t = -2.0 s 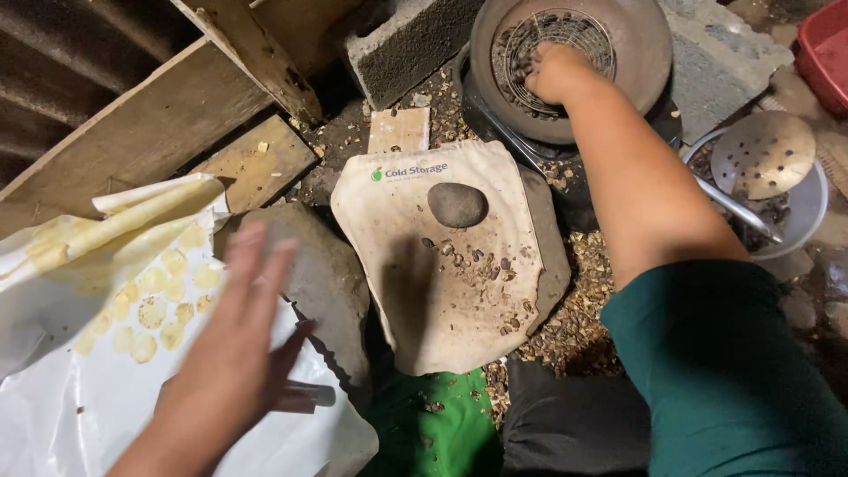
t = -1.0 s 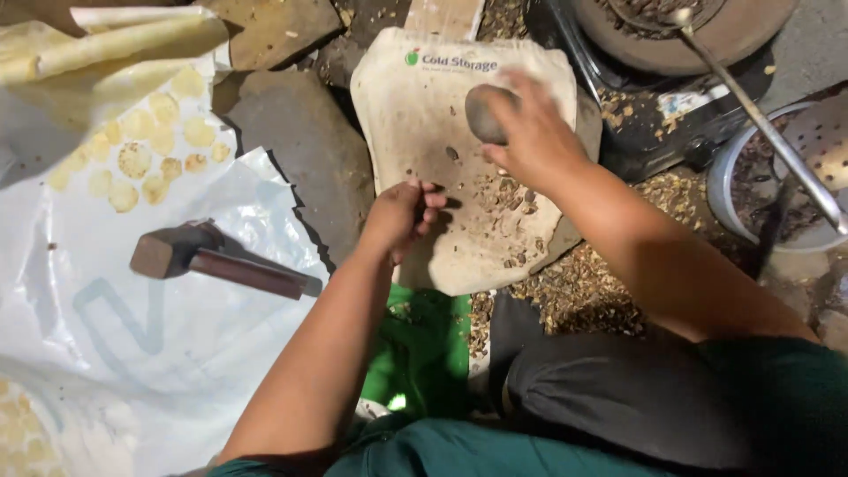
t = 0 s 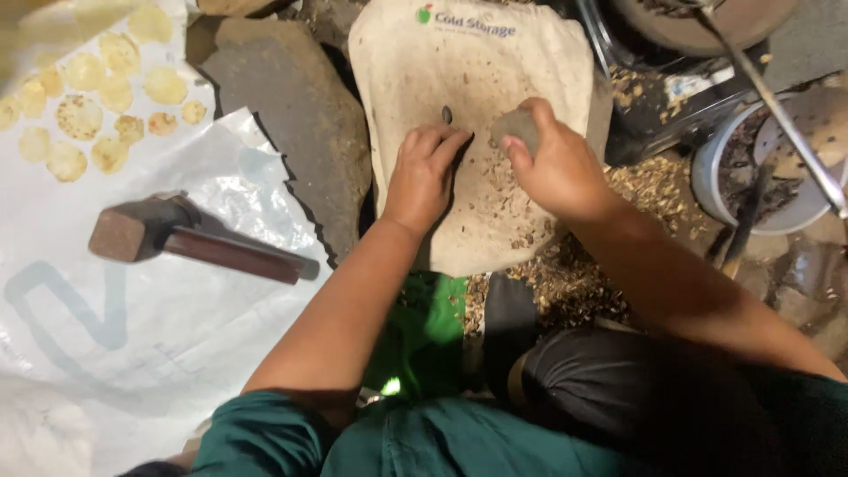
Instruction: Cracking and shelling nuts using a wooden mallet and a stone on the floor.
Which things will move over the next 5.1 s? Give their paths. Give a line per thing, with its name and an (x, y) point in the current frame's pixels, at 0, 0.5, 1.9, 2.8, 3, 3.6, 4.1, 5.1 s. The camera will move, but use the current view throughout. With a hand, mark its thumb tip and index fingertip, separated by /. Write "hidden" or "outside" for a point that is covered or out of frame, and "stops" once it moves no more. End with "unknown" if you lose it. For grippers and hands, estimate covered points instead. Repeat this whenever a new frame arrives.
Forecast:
round grey stone: (514, 130) (507, 150) (493, 128) (497, 129) (487, 136) (452, 153) (471, 158) (468, 138)
handful of dark roasted nuts: (476, 147) (477, 144) (445, 142) (441, 134) (439, 139) hidden hidden hidden
left hand: (457, 152)/(471, 134) (475, 153)/(468, 135) (446, 147)/(444, 134) (443, 142)/(442, 129) (446, 140)/(442, 132) (425, 160)/(425, 144) (429, 156)/(438, 144) (448, 169)/(442, 150)
right hand: (508, 144)/(519, 115) (502, 167)/(501, 134) (491, 143)/(497, 104) (495, 149)/(502, 112) (486, 152)/(495, 116) (462, 168)/(453, 130) (475, 176)/(471, 138) (488, 151)/(477, 118)

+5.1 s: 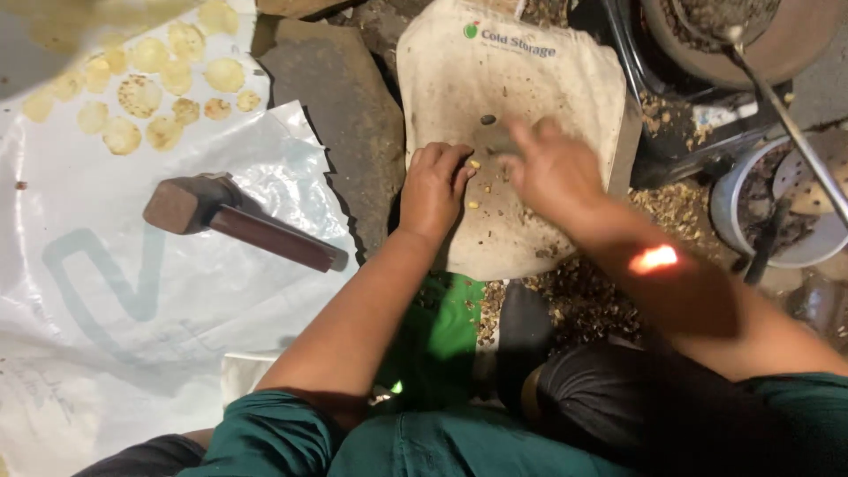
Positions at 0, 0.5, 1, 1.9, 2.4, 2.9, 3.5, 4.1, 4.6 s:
round grey stone: (501, 142) (544, 98) stops
mallet with wooden handle: (223, 221) (223, 221) (223, 221) (223, 221) (223, 221) (223, 221) (223, 221) (223, 221) (185, 199)
first handful of shelled kernels: hidden hidden hidden (518, 187) (487, 197) (456, 207) (466, 212) hidden hidden
left hand: (475, 172)/(470, 154) (462, 158)/(465, 157) (472, 204)/(472, 197) (512, 217)/(522, 201) (461, 172)/(473, 186) (459, 176)/(473, 192) (464, 189)/(484, 178) (157, 43)/(180, 59) (132, 171)/(124, 157)
right hand: (516, 157)/(507, 125) (519, 193)/(522, 193) (528, 179)/(528, 173) (533, 179)/(526, 169) (549, 182)/(539, 159) (525, 227)/(529, 218) (549, 178)/(541, 172) (409, 108)/(385, 92) (195, 228)/(230, 194)

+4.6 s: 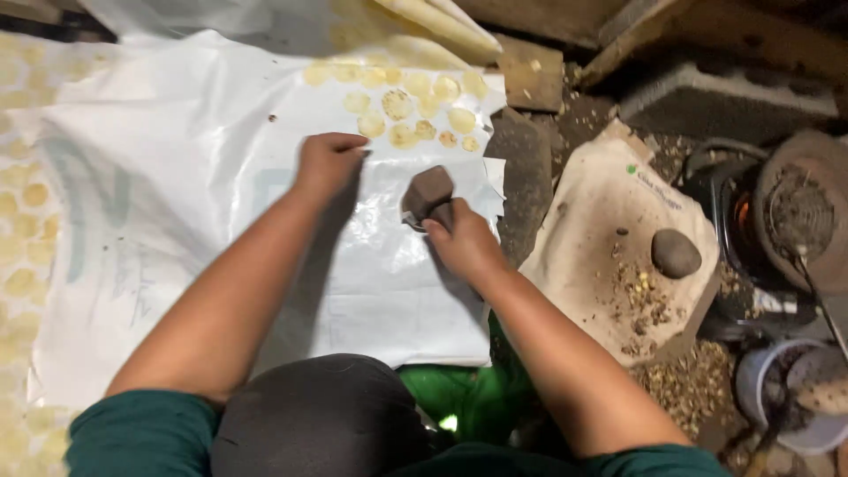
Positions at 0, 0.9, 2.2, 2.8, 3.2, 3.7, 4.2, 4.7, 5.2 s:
round grey stone: (676, 253) (676, 253) (676, 253) (676, 253) (676, 253) (676, 253) (676, 253) (677, 253) (674, 275)
mallet with wooden handle: (435, 205) (508, 157) (474, 164) (461, 168) (440, 169) stops
long-handled wire skimmer: (802, 252) (802, 252) (802, 252) (802, 252) (780, 251) (762, 259) stops
handful of dark roasted nuts: hidden hidden hidden hidden hidden hidden hidden (601, 246) (618, 250)
left hand: (362, 156)/(366, 145) (426, 171)/(426, 165) (410, 195)/(413, 194) (410, 195)/(413, 191) (398, 138)/(400, 140) (641, 277)/(655, 235) (703, 310)/(709, 281) (608, 222)/(619, 228) (616, 254)/(622, 246)
right hand: (425, 229)/(449, 217) (489, 175)/(522, 172) (463, 171)/(498, 168) (459, 189)/(477, 188) (782, 268)/(788, 262) (768, 226)/(775, 229) (731, 233)/(740, 226) (672, 265)/(681, 237) (675, 272)/(680, 258)

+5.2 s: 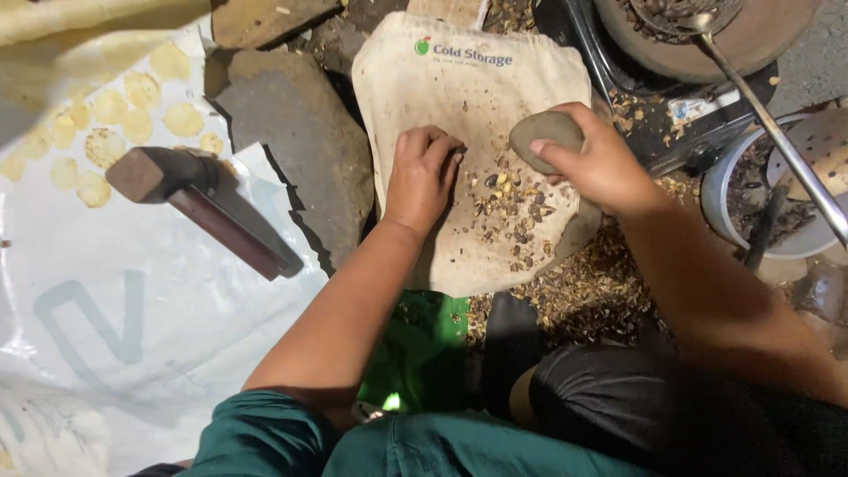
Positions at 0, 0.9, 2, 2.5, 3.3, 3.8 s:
round grey stone: (545, 139) (497, 152) (487, 172) (487, 172) (486, 104) (477, 113)
handful of dark roasted nuts: (458, 150) (459, 153) (459, 139) (475, 129) hidden hidden
left hand: (461, 156)/(460, 143) (458, 157)/(456, 142) (456, 149)/(455, 132) (472, 131)/(464, 121) (443, 144)/(440, 122) (438, 137)/(436, 128)
right hand: (536, 140)/(549, 106) (487, 173)/(490, 129) (684, 157)/(717, 132) (612, 164)/(621, 180) (483, 121)/(487, 77) (480, 128)/(481, 90)

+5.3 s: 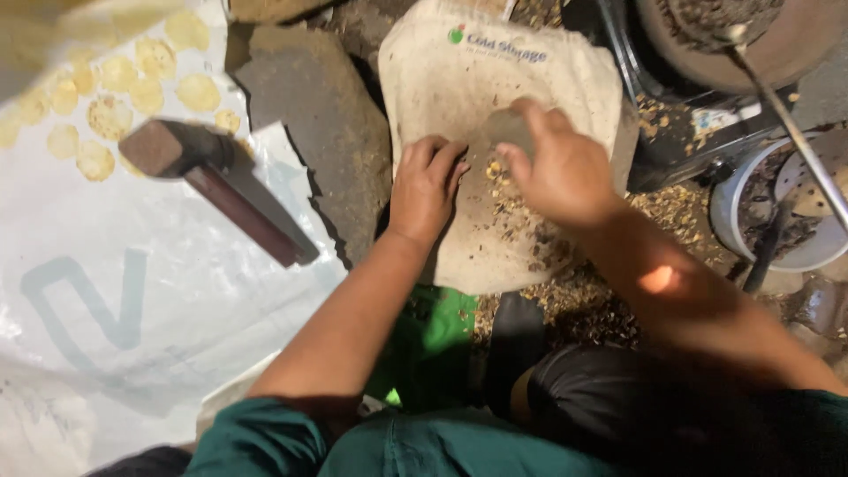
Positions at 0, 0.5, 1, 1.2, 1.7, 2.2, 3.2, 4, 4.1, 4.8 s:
round grey stone: (509, 133) (502, 164) (495, 124) (496, 124) (508, 150) (486, 138) (580, 158) stops
second handful of shelled kernels: hidden hidden (485, 180) (485, 180) (485, 180) (485, 180) hidden (560, 170) (584, 177) (561, 217)
left hand: (468, 167)/(462, 146) (479, 151)/(473, 140) (448, 173)/(447, 152) (436, 174)/(449, 154) (459, 157)/(460, 104) (467, 182)/(448, 137) (472, 196)/(478, 174) (472, 187)/(471, 185) (466, 187)/(467, 193) (515, 214)/(520, 206)
right hand: (502, 157)/(512, 117) (507, 182)/(505, 143) (487, 156)/(495, 111) (490, 149)/(498, 112) (508, 168)/(517, 129) (492, 156)/(492, 112) (504, 192)/(508, 189) (542, 176)/(541, 162) (562, 181)/(558, 174) (553, 215)/(553, 215)

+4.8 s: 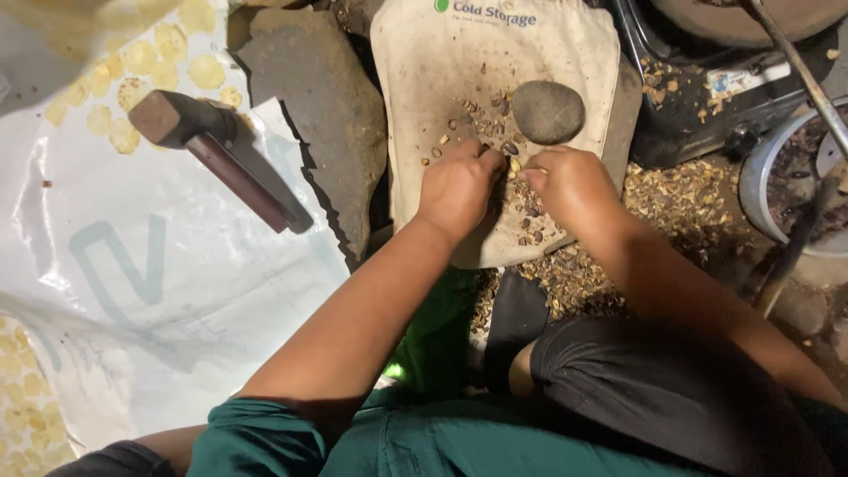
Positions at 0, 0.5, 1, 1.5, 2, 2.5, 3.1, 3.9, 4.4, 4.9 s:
mallet with wooden handle: (201, 147) (201, 147) (201, 147) (201, 147) (173, 122) (127, 46) (204, 110) (141, 87) (135, 75) outside
second handful of shelled kernels: (527, 170) (529, 164) (480, 176) (342, 165) hidden hidden hidden hidden (72, 181) (94, 176)
left hand: (488, 170)/(495, 161) (472, 177)/(471, 168) (471, 152)/(495, 146) (369, 101)/(407, 116) (36, 188)/(52, 174) (228, 129)/(224, 123) (154, 144)/(146, 143) (158, 158)/(145, 157) (145, 161)/(140, 159) (164, 153)/(153, 155)
right hand: (531, 171)/(533, 171) (517, 173)/(523, 164) (521, 159)/(512, 150) (591, 101)/(576, 75) (171, 168)/(199, 127) (116, 79)/(135, 71) (176, 129)/(212, 106) (123, 123)/(164, 102) (121, 120)/(163, 90) outside

